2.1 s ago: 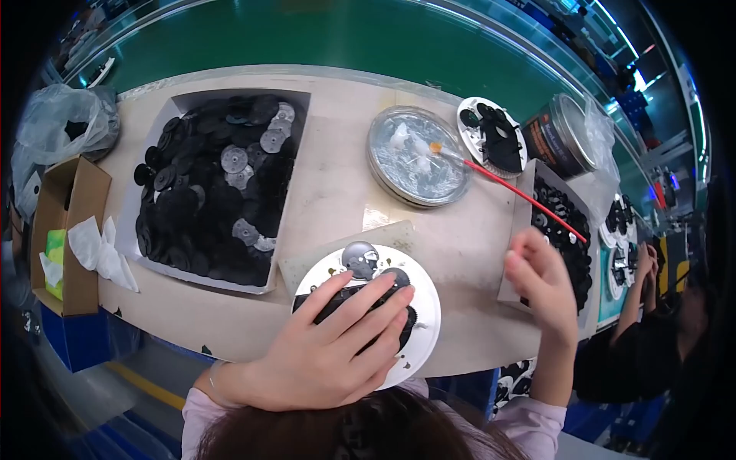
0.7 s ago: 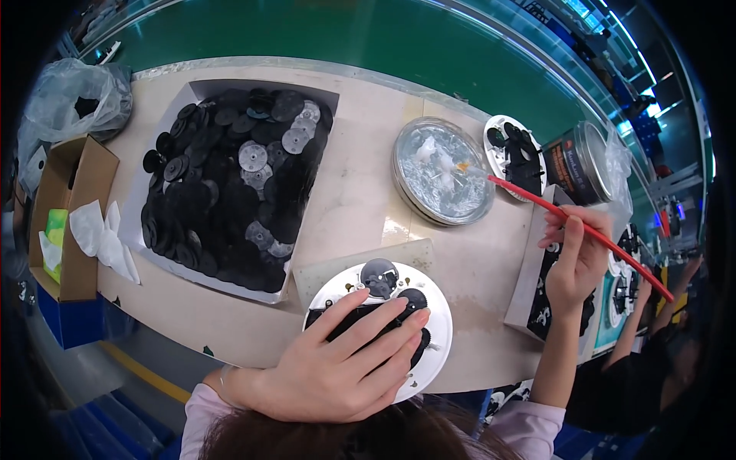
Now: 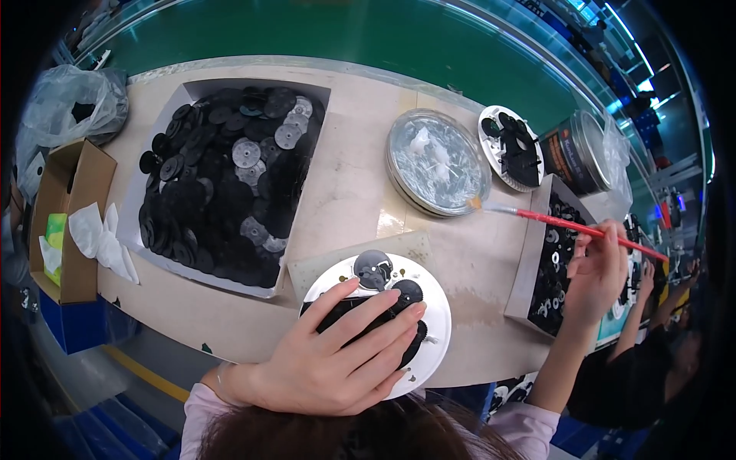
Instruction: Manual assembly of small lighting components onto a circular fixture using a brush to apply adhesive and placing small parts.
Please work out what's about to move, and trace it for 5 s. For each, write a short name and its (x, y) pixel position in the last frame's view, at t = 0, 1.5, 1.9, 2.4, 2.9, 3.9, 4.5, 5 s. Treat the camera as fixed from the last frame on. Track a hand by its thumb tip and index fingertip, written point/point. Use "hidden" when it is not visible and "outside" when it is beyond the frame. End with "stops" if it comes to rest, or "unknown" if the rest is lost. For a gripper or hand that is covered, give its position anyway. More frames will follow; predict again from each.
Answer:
red-handled brush: (569, 225) (570, 201) (571, 293) (543, 348) (546, 369) (572, 259) (544, 291) (545, 346)
left hand: (390, 368)/(401, 335) (390, 367)/(402, 334) (395, 368)/(400, 336) (390, 368)/(399, 334) (392, 368)/(395, 339) (389, 371)/(383, 329) (389, 369)/(378, 304) (388, 362)/(382, 295)
right hand: (610, 227)/(594, 218) (591, 198)/(572, 193) (630, 297)/(617, 295) (590, 361)/(575, 351) (593, 370)/(579, 371) (607, 262)/(597, 262) (592, 274)/(579, 283) (590, 347)/(576, 343)

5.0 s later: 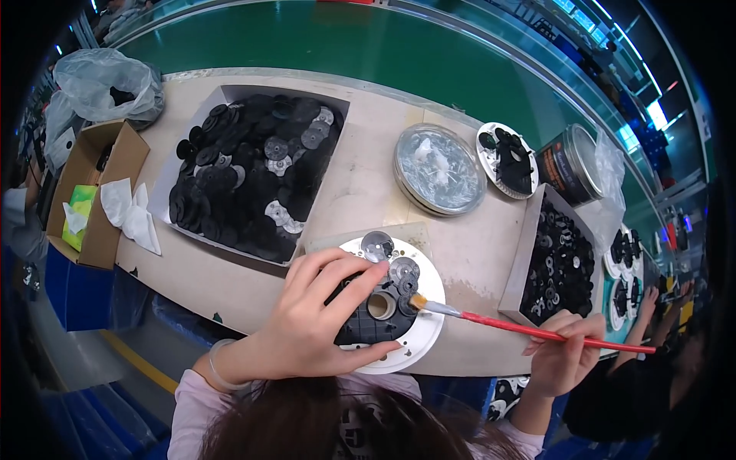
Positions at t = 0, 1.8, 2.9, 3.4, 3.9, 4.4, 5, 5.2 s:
red-handled brush: (534, 331) (523, 213) stops
white round plate with black mechanism: (377, 305) (361, 38) (238, 30) stops
white round plate with black mechanism: hidden hidden (608, 343) (396, 313) (399, 292) (376, 300) (386, 305) (385, 306)
large black gear disc: hidden hidden hidden hidden hidden hidden (313, 138) (282, 147)
left hand: (386, 341)/(384, 271) (354, 36)/(360, 8) (350, 258)/(368, 177) (389, 289)/(393, 251) (388, 301)/(392, 221) (388, 336)/(419, 264) (404, 336)/(426, 265) (402, 342)/(425, 271)
right hand: (577, 332)/(564, 330) (505, 392)/(514, 400) (614, 382)/(630, 360) (393, 367)/(379, 358) (352, 362)/(355, 345) (447, 280)/(442, 268) (335, 149)/(326, 134) (290, 156)/(286, 142)

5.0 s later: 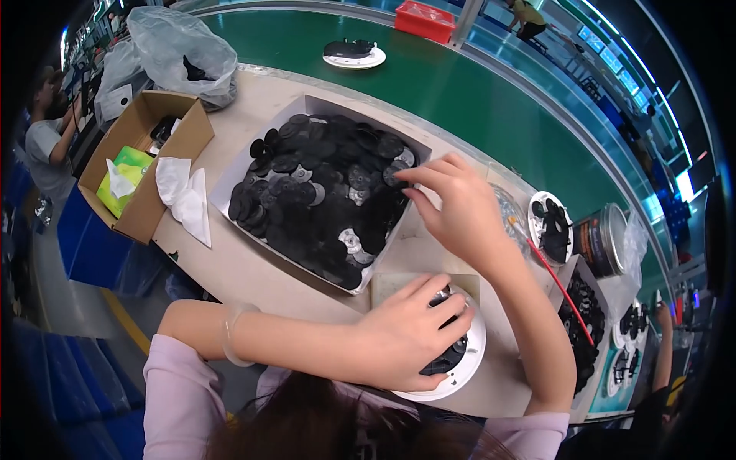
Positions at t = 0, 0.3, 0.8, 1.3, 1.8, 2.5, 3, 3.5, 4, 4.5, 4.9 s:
large black gear disc: (394, 176) (358, 175) (473, 300) (459, 315) (454, 311) stops
small black gear: hidden hidden hidden hidden hidden hidden hidden (565, 334) (475, 345) (465, 337) (457, 344)
left hand: (439, 372)/(473, 313) (435, 378)/(471, 318) (429, 382)/(453, 341) (430, 381)/(457, 338) (432, 381)/(459, 326) (425, 378)/(447, 328) (423, 372)/(444, 324) (421, 373)/(442, 331) (421, 378)/(440, 339) (420, 379)/(439, 344) (420, 381)/(438, 351)
right hand: (413, 191)/(407, 176) (364, 186)/(361, 171) (478, 296)/(481, 304) (463, 311)/(468, 324) (457, 313)/(461, 322) (611, 329)/(613, 321) (586, 330)/(590, 327) (570, 336)/(570, 320) (471, 331)/(469, 336) (461, 326)/(459, 337) (453, 334)/(464, 341)

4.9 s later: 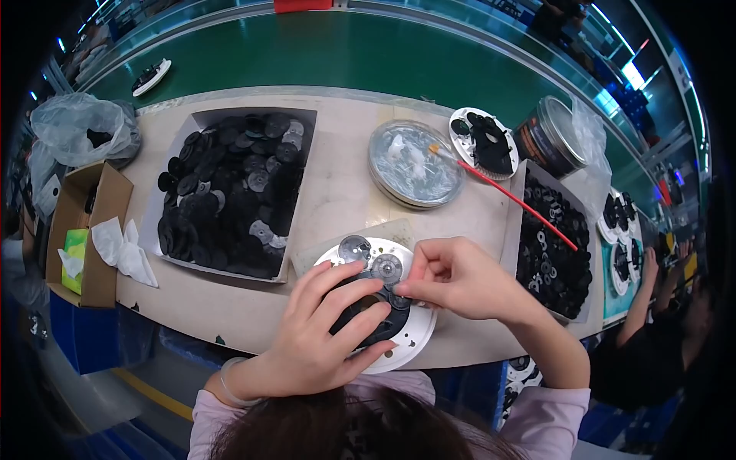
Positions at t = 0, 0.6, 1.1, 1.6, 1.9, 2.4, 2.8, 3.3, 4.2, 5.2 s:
red-handled brush: (506, 193) (506, 193) (506, 193) (506, 193) (506, 193) (506, 193) (506, 193) (506, 193) (550, 192) (541, 177)
small black gear: hidden hidden hidden (541, 251) (445, 265) (392, 283) hidden hidden hidden hidden
left hand: (384, 347)/(384, 311) (380, 343)/(398, 307) (381, 340)/(400, 305) (383, 342)/(400, 308) (382, 339)/(390, 305) (383, 343)/(397, 311) (385, 346)/(391, 317) (382, 345)/(397, 303) (382, 353)/(402, 312) (385, 352)/(398, 315)
right hand: (397, 288)/(416, 291) (544, 263)/(545, 251) (536, 262)/(539, 250) (547, 256)/(539, 240) (453, 266)/(454, 263) (400, 285)/(414, 281) (445, 254)/(454, 250) (505, 193)/(492, 195) (530, 185)/(528, 175) (533, 162)/(528, 166)

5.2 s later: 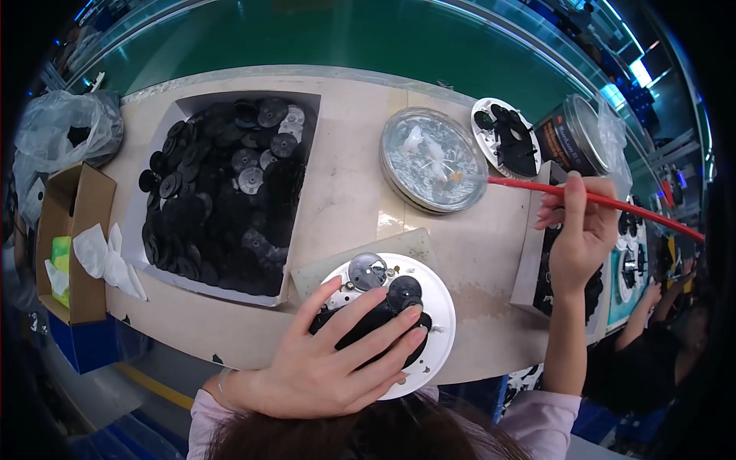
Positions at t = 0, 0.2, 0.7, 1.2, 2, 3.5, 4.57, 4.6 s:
red-handled brush: (578, 194) (575, 191) (574, 331) (549, 343) (554, 350) (549, 185) (542, 213) (542, 213)
white round plate with black mechanism: (383, 327) (383, 327) (383, 327) (383, 327) (383, 327) (369, 307) (284, 23) (284, 23)
small black gear: (422, 322) (422, 322) (422, 322) (422, 322) (422, 322) (406, 320) hidden hidden
small black gear: hidden hidden hidden (409, 306) (409, 306) (395, 294) hidden hidden
left hand: (398, 374)/(414, 338) (395, 373)/(409, 338) (396, 373)/(405, 334) (393, 371)/(404, 333) (389, 369)/(401, 335) (370, 361)/(349, 283) (319, 10)/outside (317, 10)/outside
right hand: (573, 177)/(565, 180) (576, 173)/(567, 178) (619, 327)/(610, 318) (574, 356)/(572, 338) (596, 360)/(580, 342) (617, 197)/(583, 173) (517, 352)/(523, 360) (515, 351)/(523, 359)

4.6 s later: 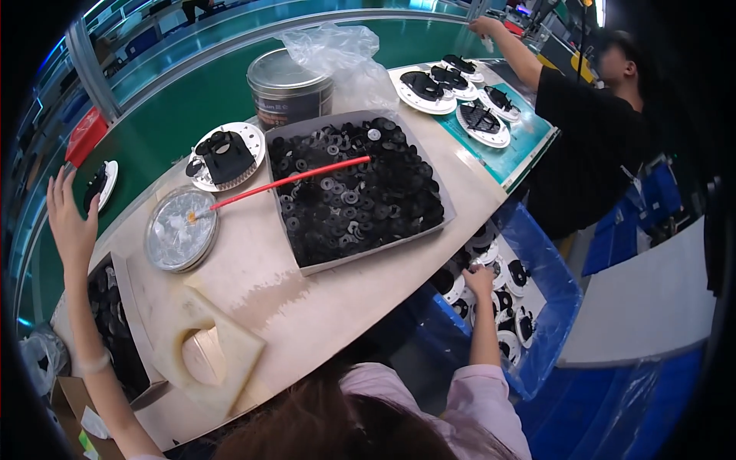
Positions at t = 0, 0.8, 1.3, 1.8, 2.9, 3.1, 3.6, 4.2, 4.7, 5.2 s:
white round plate with black mechanism: (481, 260) (531, 232) (210, 364) (216, 357) (208, 367) stops
large black gear disc: hidden hidden hidden hidden (117, 328) (156, 314) (182, 328) (192, 333) stops
left hand: (85, 195)/(72, 168) (104, 366)/(67, 329) (231, 398)/(180, 348) (240, 378)/(210, 349) (245, 385)/(212, 348) (244, 384)/(195, 347) (244, 386)/(199, 346) (244, 384)/(210, 341) (235, 386)/(202, 344) (232, 385)/(201, 346)
right hand: (466, 272)/(481, 270) (524, 251)/(537, 245) (230, 356)/(211, 307) (257, 338)/(214, 305) (123, 307)/(125, 299) (170, 297)/(175, 284) (196, 319)/(207, 317) (210, 322)/(222, 321) (410, 179)/(405, 169) (375, 192)/(369, 173)

